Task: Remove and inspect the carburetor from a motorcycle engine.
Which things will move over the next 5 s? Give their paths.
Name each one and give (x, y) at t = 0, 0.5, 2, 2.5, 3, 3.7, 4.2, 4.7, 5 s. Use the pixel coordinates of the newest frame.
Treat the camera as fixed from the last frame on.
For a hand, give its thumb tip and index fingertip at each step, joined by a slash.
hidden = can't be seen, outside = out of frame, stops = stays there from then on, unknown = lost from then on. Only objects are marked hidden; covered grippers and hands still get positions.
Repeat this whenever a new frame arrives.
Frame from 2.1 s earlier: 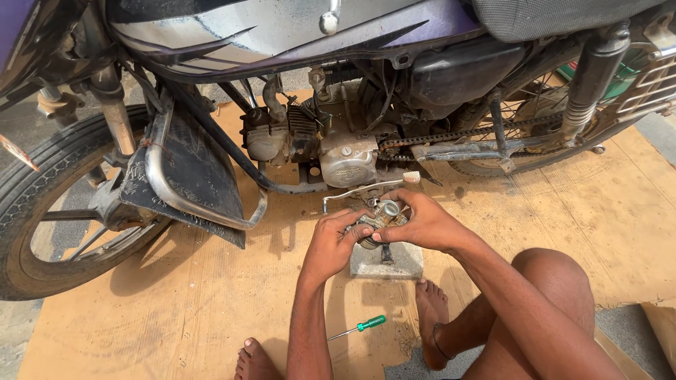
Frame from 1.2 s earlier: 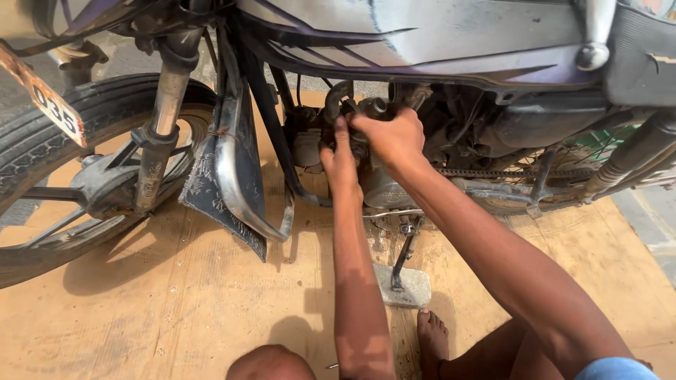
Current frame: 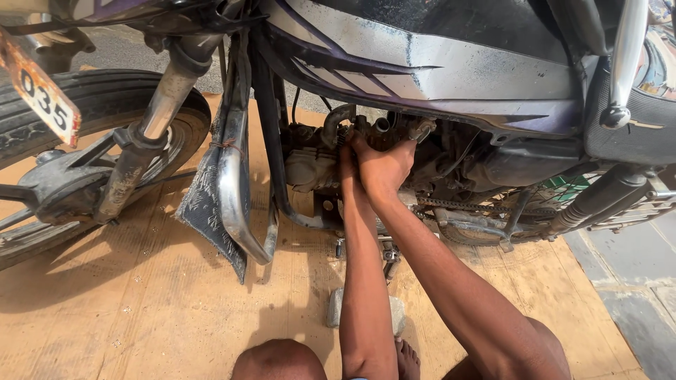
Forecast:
metal carburetor: (375, 131) (383, 126) (364, 129) (362, 131) (370, 132) (376, 133) (379, 132) (384, 133) (393, 136)
left hand: (344, 145)/(366, 136) (353, 132)/(368, 127) (378, 125)/(349, 120) (374, 125)/(349, 126) (365, 128)/(361, 124) (348, 140)/(361, 134) (349, 136)/(366, 133) (357, 137)/(381, 135) (362, 135)/(379, 129)
right hand: (357, 136)/(394, 137) (365, 130)/(406, 116) (390, 128)/(397, 118) (389, 125)/(390, 123) (380, 127)/(384, 123) (362, 134)/(372, 131) (363, 133)/(378, 130) (363, 131)/(388, 131) (370, 127)/(394, 128)

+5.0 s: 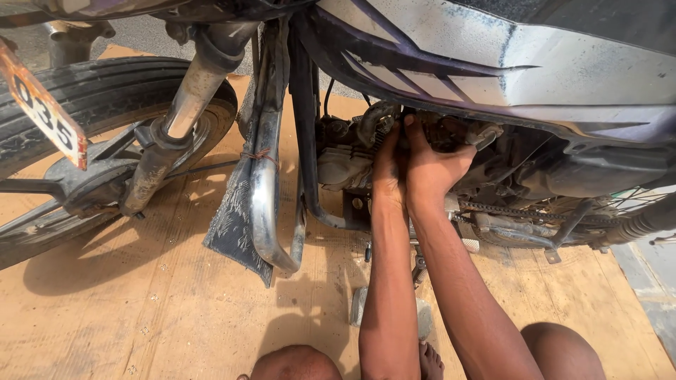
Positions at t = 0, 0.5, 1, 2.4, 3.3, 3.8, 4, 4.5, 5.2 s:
metal carburetor: (434, 129) (432, 129) (429, 131) hidden hidden (396, 115) (389, 115) hidden hidden
left hand: (396, 126)/(415, 119) (397, 130)/(415, 126) (397, 134)/(418, 130) (398, 129)/(406, 122) (393, 122)/(405, 116) (383, 127)/(394, 141) (376, 124)/(391, 132) (389, 113)/(380, 108) (395, 108)/(393, 102)
right hand: (410, 119)/(437, 120) (411, 122)/(450, 131) (412, 114)/(444, 106) (411, 103)/(434, 100) (416, 93)/(432, 90) (423, 84)/(445, 87) (426, 86)/(441, 89) (421, 74)/(424, 76) (413, 67)/(408, 72)

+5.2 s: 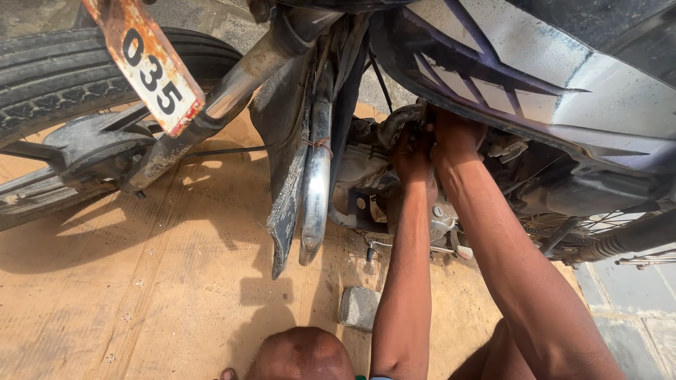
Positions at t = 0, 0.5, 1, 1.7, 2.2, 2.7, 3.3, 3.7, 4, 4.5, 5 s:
metal carburetor: hidden (426, 130) (427, 134) (401, 135) (428, 141) (440, 151) (429, 152) hidden hidden hidden hidden
left hand: (428, 128)/(425, 123) (407, 128)/(412, 127) (396, 128)/(389, 116) (405, 122)/(397, 113) (418, 134)/(416, 120) (417, 143)/(417, 133) (416, 146)/(416, 133) (422, 148)/(421, 139) (416, 147)/(412, 138) (404, 137)/(401, 130) (403, 144)/(415, 133)
right hand: (449, 93)/(442, 97) (444, 96)/(449, 89) (453, 109)/(453, 105) (412, 141)/(414, 133) (430, 135)/(437, 130) (423, 150)/(435, 138) (421, 158)/(429, 139) (420, 156)/(427, 136) (419, 154)/(429, 137) (424, 154)/(436, 134) (431, 160)/(441, 144)

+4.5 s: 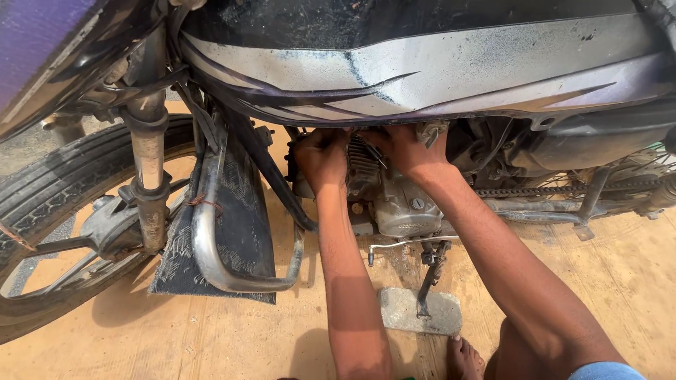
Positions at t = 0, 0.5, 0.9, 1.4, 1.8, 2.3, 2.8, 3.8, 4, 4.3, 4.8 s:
left hand: (346, 127)/(342, 120) (338, 137)/(343, 122) (330, 133)/(337, 119) (333, 134)/(338, 114) stops
right hand: (365, 137)/(373, 113) (372, 142)/(378, 121) (378, 222)/(383, 186) (419, 355)/(411, 319) (441, 344)/(435, 308) (426, 343)/(423, 308) (424, 348)/(418, 309) (420, 352)/(416, 316) stops

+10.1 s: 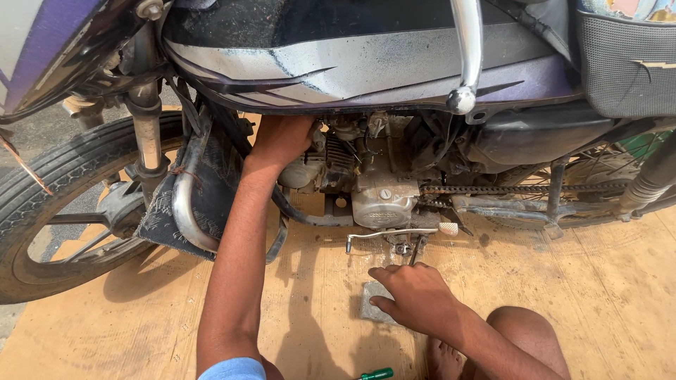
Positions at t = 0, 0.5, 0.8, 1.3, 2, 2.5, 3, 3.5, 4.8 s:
left hand: (316, 126)/(314, 108) (320, 126)/(320, 108) (314, 123)/(318, 108) (320, 130)/(319, 119) (323, 116)/(322, 121) (327, 127)/(325, 114) (317, 126)/(322, 111) (322, 125)/(323, 118) (280, 116)/(274, 124)
right hand: (374, 305)/(375, 276) (368, 306)/(367, 277) (368, 307)/(367, 280) (362, 313)/(360, 283) (342, 269)/(346, 237) (329, 284)/(332, 252) (333, 284)/(335, 255) (341, 287)/(344, 259) (367, 293)/(372, 275)

